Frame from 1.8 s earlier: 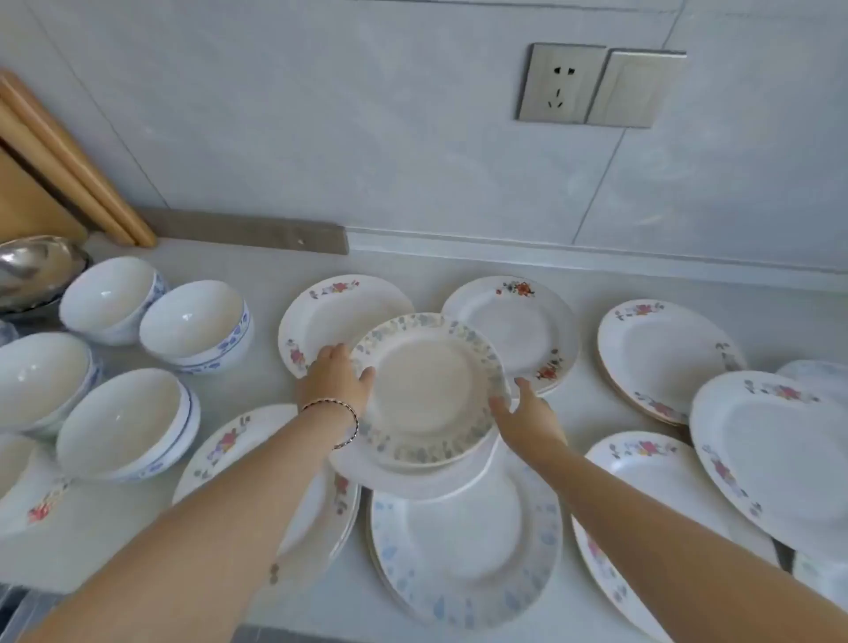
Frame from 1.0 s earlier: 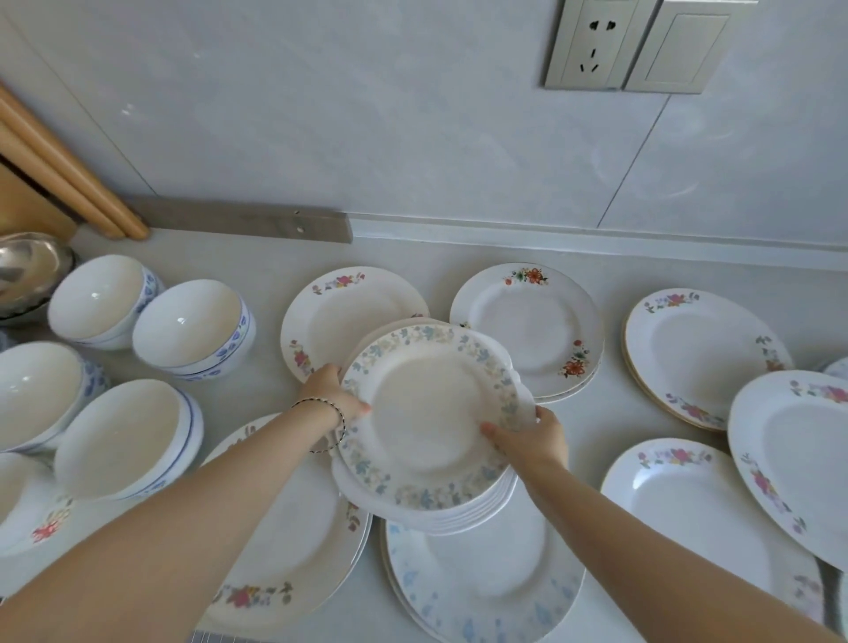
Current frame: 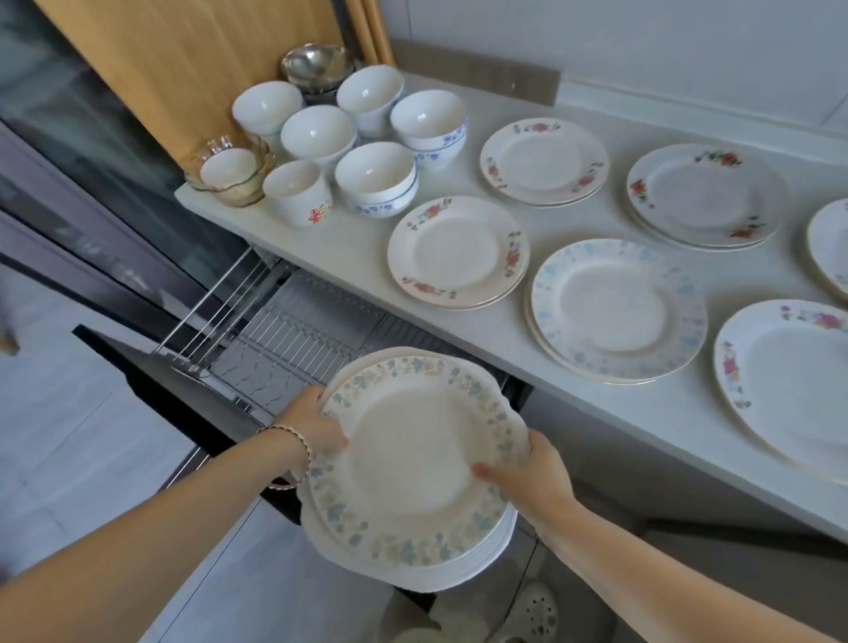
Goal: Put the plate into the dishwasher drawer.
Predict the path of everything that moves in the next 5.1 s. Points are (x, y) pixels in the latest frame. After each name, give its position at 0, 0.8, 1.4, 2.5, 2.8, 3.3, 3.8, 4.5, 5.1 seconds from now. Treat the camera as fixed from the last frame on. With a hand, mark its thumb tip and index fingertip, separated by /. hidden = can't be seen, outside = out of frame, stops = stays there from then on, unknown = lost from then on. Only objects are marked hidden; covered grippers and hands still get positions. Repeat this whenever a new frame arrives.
stack of white plates topped by a blue and beige floral plate: (412, 461) (412, 402) (434, 398) (440, 395) (440, 395) (440, 395) (440, 395) (440, 395) hidden
stack of plates with pale blue patterned rims: (616, 309) (616, 309) (616, 309) (616, 309) (611, 311) (595, 313) (360, 408) (418, 390) (426, 388)
left hand: (342, 438)/(340, 406) (371, 382)/(371, 358) (395, 377)/(392, 357) (531, 316)/(528, 319) (552, 319)/(522, 311) (521, 318)/(509, 299) (306, 390)/(314, 373) (381, 376)/(379, 367) (387, 391)/(388, 366)
right hand: (469, 469)/(504, 435) (434, 412)/(465, 408) (449, 432)/(461, 440) (647, 325)/(646, 314) (648, 290)/(682, 283) (643, 291)/(665, 275) (420, 411)/(430, 392) (457, 410)/(469, 407) (457, 412)/(488, 403)

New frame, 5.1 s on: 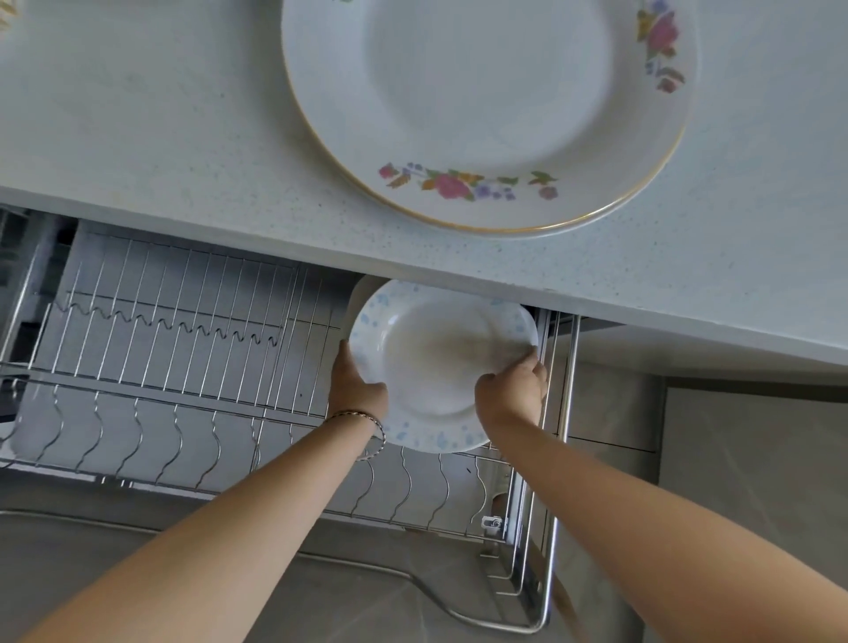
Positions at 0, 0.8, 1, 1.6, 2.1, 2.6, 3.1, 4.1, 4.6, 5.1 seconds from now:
stack of plates with pale blue patterned rims: (441, 362) (457, 382) (457, 382) (457, 382) (457, 382) hidden hidden hidden hidden hidden
stack of large gold-rimmed pink floral plates: (488, 73) (488, 73) (493, 61) (444, 290) (392, 467) (438, 362) (439, 361) (545, 429) stops
left hand: (371, 385)/(351, 338) (269, 137)/(276, 98) (323, 46)/(282, 55) (283, 349)/(252, 286) (271, 485)/(270, 450) (351, 377)/(334, 365) (373, 400)/(350, 349) outside outside outside
right hand: (502, 382)/(538, 346) (558, 195)/(509, 183) outside (647, 238)/(632, 241) (492, 446)/(496, 466) (520, 366)/(530, 358) (506, 381)/(542, 341) outside outside outside

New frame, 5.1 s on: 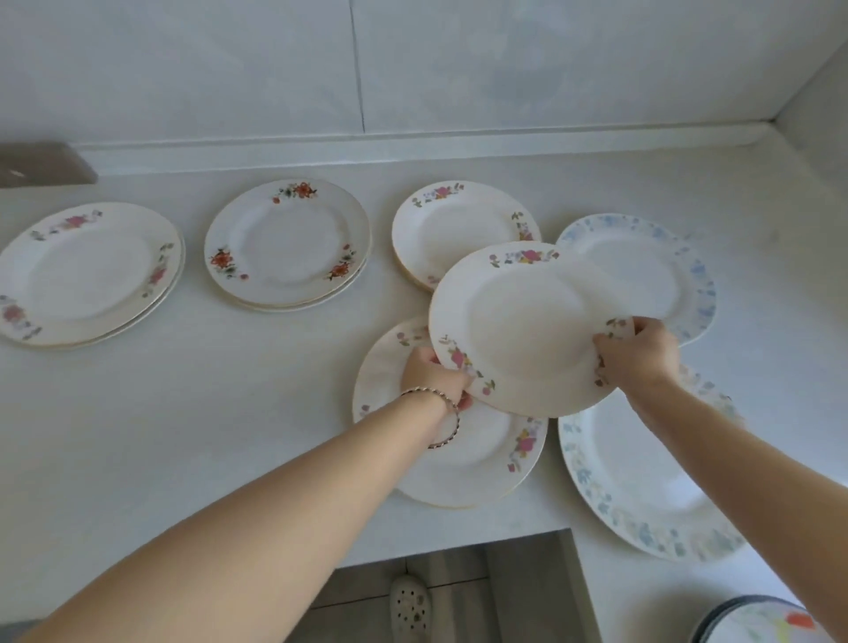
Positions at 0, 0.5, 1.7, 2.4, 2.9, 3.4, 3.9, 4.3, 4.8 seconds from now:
single large pink floral plate: (530, 327) outside outside (113, 626) outside stops
stack of large gold-rimmed pink floral plates: (450, 424) (450, 424) (450, 424) (450, 424) (450, 424) (448, 410) (405, 433) outside outside
left hand: (470, 378)/(460, 362) outside outside outside outside (372, 436)/(372, 443) (305, 449)/(310, 457) outside outside
right hand: (602, 335)/(611, 328) (169, 625)/(185, 575) outside outside (158, 628)/(176, 615) (507, 358)/(526, 339) (456, 371)/(469, 355) (116, 597)/(151, 569) outside

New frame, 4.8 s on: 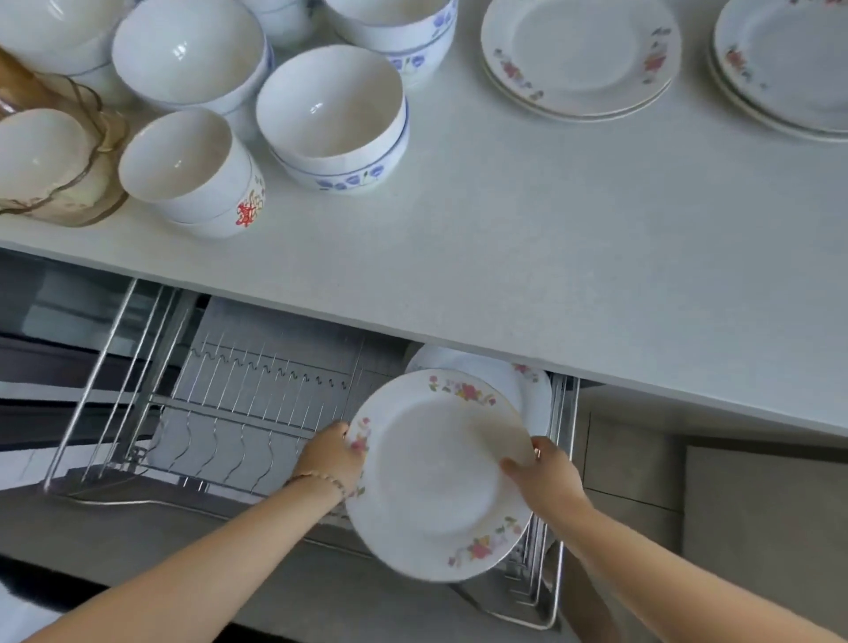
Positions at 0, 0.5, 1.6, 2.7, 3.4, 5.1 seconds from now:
stack of large gold-rimmed pink floral plates: (440, 475) (467, 414) (486, 413) hidden hidden hidden
large plate with blue and beige floral rim: hidden hidden hidden outside (826, 451) (473, 417)
left hand: (358, 434)/(357, 442) (404, 394)/(400, 390) (474, 444)/(480, 432) outside (729, 455)/(721, 436) (419, 409)/(402, 388)
right hand: (504, 459)/(515, 443) (535, 427)/(557, 397) (563, 460)/(548, 439) outside outside (522, 474)/(537, 458)

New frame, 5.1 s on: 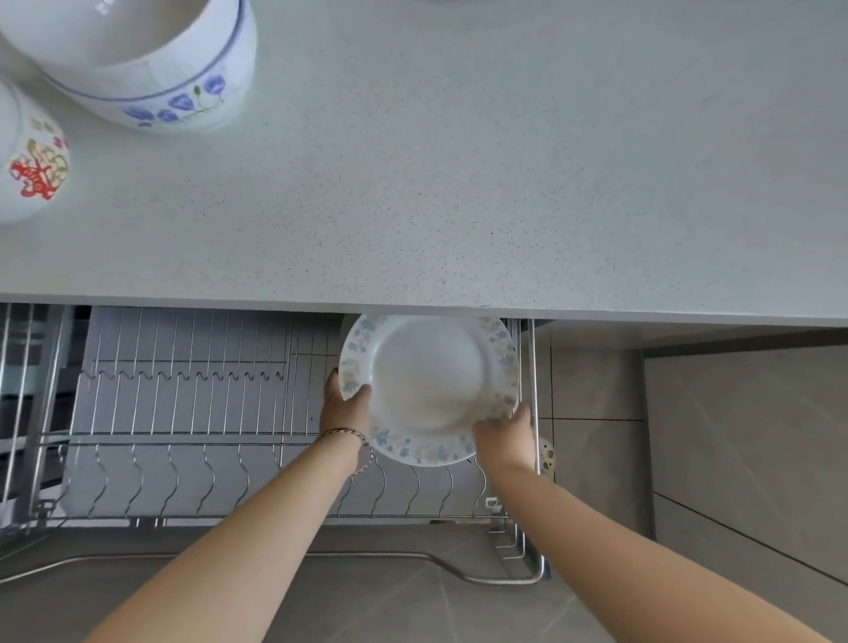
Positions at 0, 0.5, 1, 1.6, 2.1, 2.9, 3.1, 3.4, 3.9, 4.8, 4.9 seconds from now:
large plate with blue and beige floral rim: (429, 381) (428, 370) (425, 346) stops
black-rimmed dishes with orange flowers: outside outside outside outside outside (477, 524) (453, 451) (445, 376) (426, 377) (631, 421) (631, 421)
left hand: (366, 386)/(344, 366) (380, 411)/(352, 409) (695, 407)/(682, 401) outside outside (362, 449)/(380, 460) (326, 436)/(334, 430) (315, 476)/(330, 470) (324, 479)/(342, 469) (568, 307)/(599, 316) (683, 225)/(708, 234)
right hand: (490, 431)/(503, 410) (475, 439)/(479, 429) outside/(811, 469) outside outside (560, 528)/(541, 487) (522, 489)/(514, 455) (484, 425)/(487, 398) (475, 421)/(477, 404) (781, 269)/(749, 269) outside

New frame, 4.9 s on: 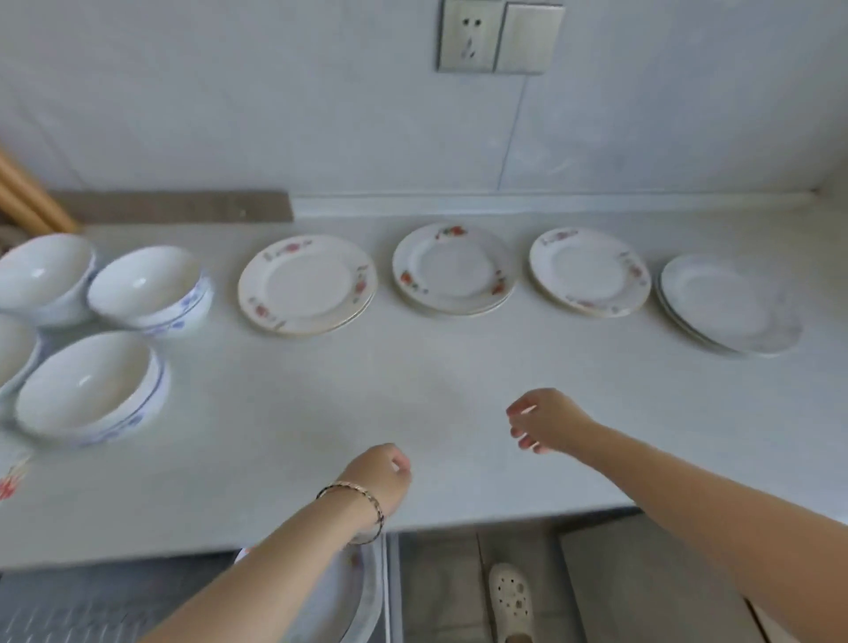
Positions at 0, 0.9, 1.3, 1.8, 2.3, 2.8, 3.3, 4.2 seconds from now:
stack of small gold-rimmed pink floral plates: (590, 272) (590, 272) (593, 293) (441, 515) outside outside (98, 631) (105, 597)
left hand: (398, 468)/(413, 472) (568, 309)/(549, 307) (551, 342)/(528, 332) (357, 587)/(341, 539) outside outside outside/(73, 633) outside/(88, 612)
right hand: (512, 419)/(506, 419) (624, 263)/(627, 255) (631, 286)/(622, 277) (509, 474)/(508, 455) outside outside (199, 640)/(224, 612) (199, 638)/(189, 635)

